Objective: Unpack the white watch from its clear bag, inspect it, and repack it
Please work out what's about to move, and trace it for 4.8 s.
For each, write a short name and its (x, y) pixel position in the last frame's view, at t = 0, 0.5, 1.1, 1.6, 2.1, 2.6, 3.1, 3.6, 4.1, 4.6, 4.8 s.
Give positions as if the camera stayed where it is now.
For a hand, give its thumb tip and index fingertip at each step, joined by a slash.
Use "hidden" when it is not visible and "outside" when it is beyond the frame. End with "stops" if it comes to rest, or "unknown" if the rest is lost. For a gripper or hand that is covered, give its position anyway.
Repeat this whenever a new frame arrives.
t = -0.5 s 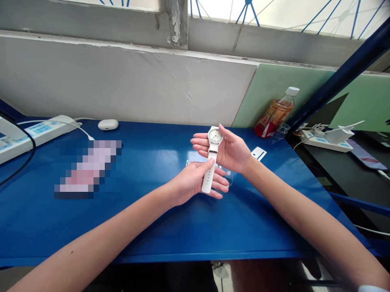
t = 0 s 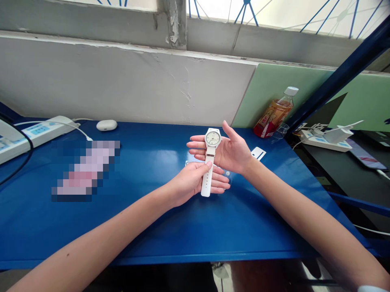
left hand: (214, 161)/(226, 176) (213, 161)/(225, 175) (213, 161)/(225, 175) (214, 161)/(225, 174) (216, 160)/(225, 174) (222, 162)/(221, 170) (222, 159)/(229, 180) (220, 169)/(232, 176) stops
right hand: (221, 124)/(194, 140) (222, 123)/(194, 139) (221, 123)/(194, 138) (221, 123)/(194, 138) (218, 130)/(193, 138) (215, 127)/(208, 134) (207, 139)/(195, 135) (206, 146)/(196, 140) (205, 151)/(195, 140) (206, 150)/(194, 139) (208, 147)/(194, 141)

